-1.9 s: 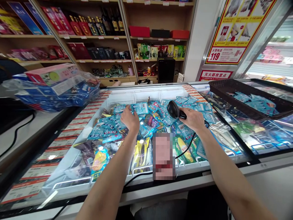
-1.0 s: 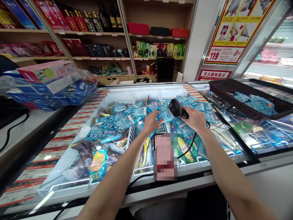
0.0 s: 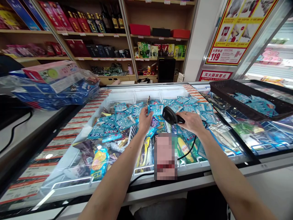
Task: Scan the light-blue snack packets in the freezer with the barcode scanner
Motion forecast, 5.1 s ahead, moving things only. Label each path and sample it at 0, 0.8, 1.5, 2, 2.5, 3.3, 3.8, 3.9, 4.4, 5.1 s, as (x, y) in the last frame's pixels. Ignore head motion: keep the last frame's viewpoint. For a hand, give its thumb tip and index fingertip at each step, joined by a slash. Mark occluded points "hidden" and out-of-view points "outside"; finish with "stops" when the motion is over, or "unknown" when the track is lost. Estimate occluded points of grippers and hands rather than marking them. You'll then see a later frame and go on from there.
black barcode scanner: (173, 117) (173, 116) (176, 113) (180, 109) (180, 109) (178, 111) (173, 114) (173, 114) (173, 115) (178, 111)
light-blue snack packet: (156, 110) (156, 110) (148, 109) hidden hidden hidden hidden hidden hidden hidden
light-blue snack packet: hidden hidden hidden hidden (160, 110) (156, 107) (154, 108) (154, 108) (155, 108) (141, 108)
left hand: (152, 112)/(151, 110) (152, 112)/(151, 109) (152, 114)/(153, 109) (145, 114)/(149, 111) (163, 112)/(161, 107) (152, 112)/(147, 101) (150, 111)/(150, 107) (150, 111)/(151, 107) (151, 111)/(152, 108) (137, 110)/(135, 103)
right hand: (178, 122)/(177, 115) (178, 122)/(178, 114) (181, 119)/(180, 112) (184, 116)/(185, 108) (183, 114)/(185, 108) (182, 116)/(182, 110) (179, 120)/(177, 112) (178, 120)/(177, 112) (178, 121)/(177, 114) (182, 117)/(182, 110)

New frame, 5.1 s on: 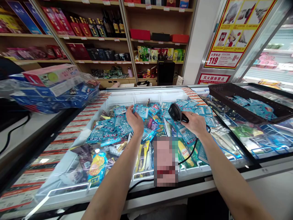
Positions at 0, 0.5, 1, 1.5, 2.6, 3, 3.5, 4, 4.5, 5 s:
light-blue snack packet: hidden hidden hidden (164, 113) (158, 110) (159, 111) (158, 110) (158, 111) (156, 109) (143, 111)
left hand: (136, 114)/(134, 106) (154, 118)/(156, 117) (161, 118)/(162, 114) (169, 115)/(163, 111) (156, 112)/(155, 111) (157, 112)/(156, 111) (157, 113)/(156, 111) (157, 113)/(156, 111) (155, 111)/(152, 109) (142, 114)/(133, 106)

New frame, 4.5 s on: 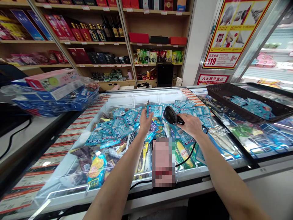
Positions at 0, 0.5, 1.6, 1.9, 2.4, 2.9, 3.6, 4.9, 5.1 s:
black barcode scanner: (173, 117) (177, 114) (179, 112) (179, 112) (176, 114) (173, 119) stops
light-blue snack packet: (154, 111) (141, 113) hidden hidden hidden hidden hidden hidden hidden
light-blue snack packet: hidden hidden (163, 116) (163, 116) (155, 110) (154, 111) (155, 112) (143, 114) hidden
left hand: (152, 113)/(150, 110) (140, 116)/(131, 108) (168, 121)/(165, 116) (166, 120)/(163, 116) (151, 111)/(149, 107) (150, 111)/(148, 108) (151, 111)/(149, 108) (139, 114)/(137, 108) (147, 120)/(148, 113)
right hand: (178, 123)/(178, 116) (180, 120)/(181, 114) (181, 118)/(184, 112) (182, 119)/(184, 113) (180, 121)/(181, 114) (178, 123)/(177, 117) stops

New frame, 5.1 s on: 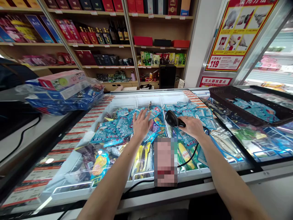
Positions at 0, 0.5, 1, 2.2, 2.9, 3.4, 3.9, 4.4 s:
black barcode scanner: (174, 120) (177, 119) (180, 115) (185, 113) (181, 115) (180, 117) (176, 120) (174, 122)
light-blue snack packet: hidden hidden hidden (168, 108) (164, 118) (164, 118) (158, 114) (157, 113)
left hand: (150, 120)/(151, 113) (143, 121)/(144, 115) (148, 121)/(151, 116) (168, 107)/(167, 102) (164, 122)/(162, 112) (163, 122)/(159, 118) (153, 114)/(153, 108) (153, 114)/(152, 109)
right hand: (180, 126)/(179, 119) (181, 124)/(181, 118) (184, 121)/(184, 114) (187, 118)/(188, 112) (185, 121)/(185, 114) (184, 122)/(184, 115) (181, 125)/(179, 117) (179, 127)/(178, 119)

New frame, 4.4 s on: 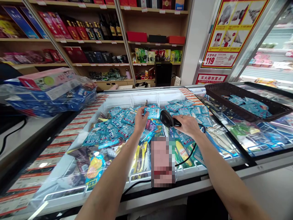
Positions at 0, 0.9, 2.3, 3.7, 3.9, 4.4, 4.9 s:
black barcode scanner: (170, 120) (169, 120) (176, 114) (171, 119) stops
light-blue snack packet: hidden hidden (160, 112) (150, 111) stops
left hand: (148, 113)/(147, 108) (148, 113)/(147, 108) (159, 119)/(160, 118) (148, 111)/(146, 109) unknown
right hand: (175, 125)/(174, 118) (175, 125)/(174, 118) (180, 120)/(180, 113) (176, 123)/(175, 117) stops

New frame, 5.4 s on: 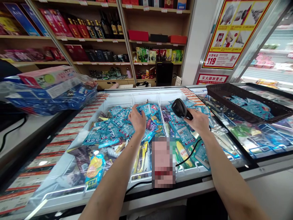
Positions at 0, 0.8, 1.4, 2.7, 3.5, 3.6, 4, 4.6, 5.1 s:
black barcode scanner: (182, 110) (191, 109) (195, 112) (193, 111) (185, 116) stops
light-blue snack packet: hidden hidden hidden (176, 117) (160, 110) (158, 109) (155, 112) (155, 118) (147, 120)
left hand: (143, 111)/(139, 105) (158, 115)/(158, 112) (184, 136)/(184, 118) (177, 124)/(175, 115) (159, 112)/(155, 110) (158, 112)/(153, 108) (151, 109)/(150, 110) (152, 114)/(152, 111) (142, 113)/(142, 122)
right hand: (185, 117)/(186, 110) (195, 116)/(196, 109) (198, 119)/(200, 111) (195, 118)/(197, 110) (189, 123)/(189, 115) stops

